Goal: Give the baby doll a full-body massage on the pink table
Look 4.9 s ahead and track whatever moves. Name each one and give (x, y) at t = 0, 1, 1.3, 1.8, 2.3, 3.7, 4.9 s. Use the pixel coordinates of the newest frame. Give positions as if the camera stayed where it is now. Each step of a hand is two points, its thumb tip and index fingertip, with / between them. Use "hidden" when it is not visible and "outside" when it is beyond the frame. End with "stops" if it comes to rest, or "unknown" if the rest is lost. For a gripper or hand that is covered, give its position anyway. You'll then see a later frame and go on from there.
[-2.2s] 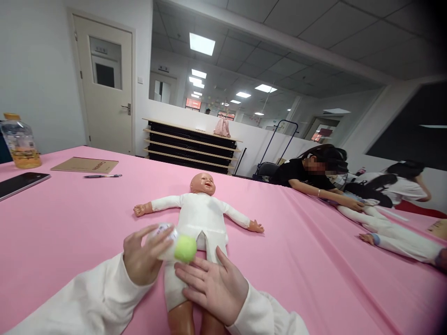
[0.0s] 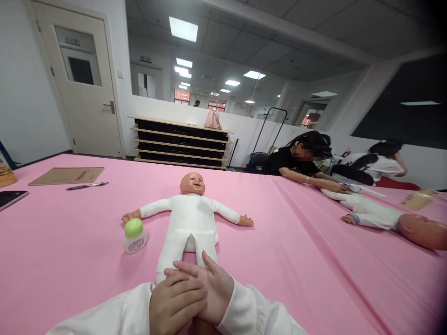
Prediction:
right hand: (205, 250)/(177, 266) (207, 254)/(175, 267) (206, 253)/(177, 266) (206, 256)/(172, 267) (200, 252)/(171, 271) (204, 237)/(188, 240) (194, 205)/(190, 206)

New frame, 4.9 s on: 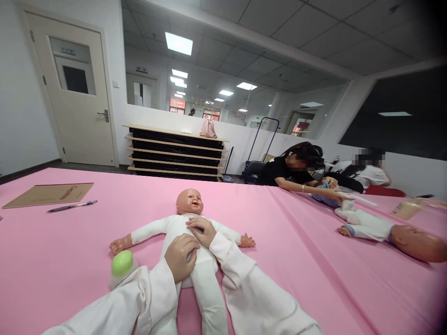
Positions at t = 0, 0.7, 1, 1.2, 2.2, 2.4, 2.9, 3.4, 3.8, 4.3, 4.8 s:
left hand: (193, 248)/(201, 249) (197, 266)/(203, 271) (197, 256)/(208, 255) (187, 247)/(196, 245) (195, 258)/(208, 249) (187, 248)/(196, 244) (198, 267)/(210, 269) (186, 249)/(196, 246) (197, 262)/(202, 269) (195, 258)/(209, 249) (191, 253)/(194, 259)
right hand: (190, 228)/(185, 228) (175, 230)/(165, 240) (178, 224)/(166, 231) (192, 225)/(180, 227) (177, 224)/(168, 226) (193, 227)/(184, 226) (181, 235)/(171, 245) (190, 227)/(180, 227) (195, 240)/(187, 247) (174, 230)/(166, 233) (200, 238)/(193, 242)

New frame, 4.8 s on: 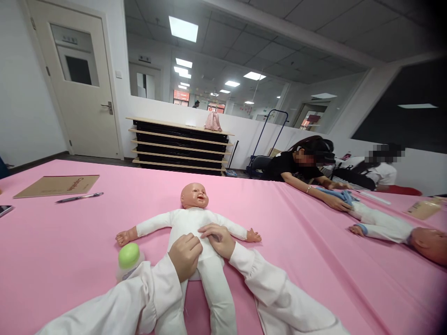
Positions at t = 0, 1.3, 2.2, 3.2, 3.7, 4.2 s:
left hand: (197, 248)/(200, 254) (212, 261)/(217, 262) (207, 256)/(204, 260) (191, 237)/(197, 236) (189, 221)/(193, 212) (175, 221)/(171, 212)
right hand: (206, 233)/(199, 237) (197, 231)/(188, 240) (204, 233)/(195, 239) (205, 225)/(199, 221) (205, 224)/(204, 212) (219, 227)/(222, 217)

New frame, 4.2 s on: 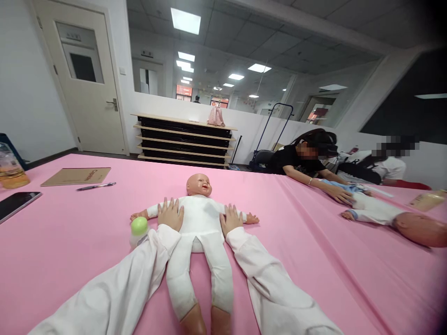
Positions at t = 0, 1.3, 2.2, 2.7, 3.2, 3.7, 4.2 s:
left hand: (182, 207)/(178, 199) (180, 208)/(178, 199) (185, 207)/(185, 198) (185, 208)/(184, 200) (179, 209)/(176, 199) (181, 208)/(186, 204) (175, 205)/(169, 196)
right hand: (221, 213)/(224, 205) (218, 214)/(224, 205) (216, 213)/(216, 203) (218, 213)/(216, 202) (214, 213)/(216, 203) (215, 214)/(211, 207) (223, 212)/(232, 205)

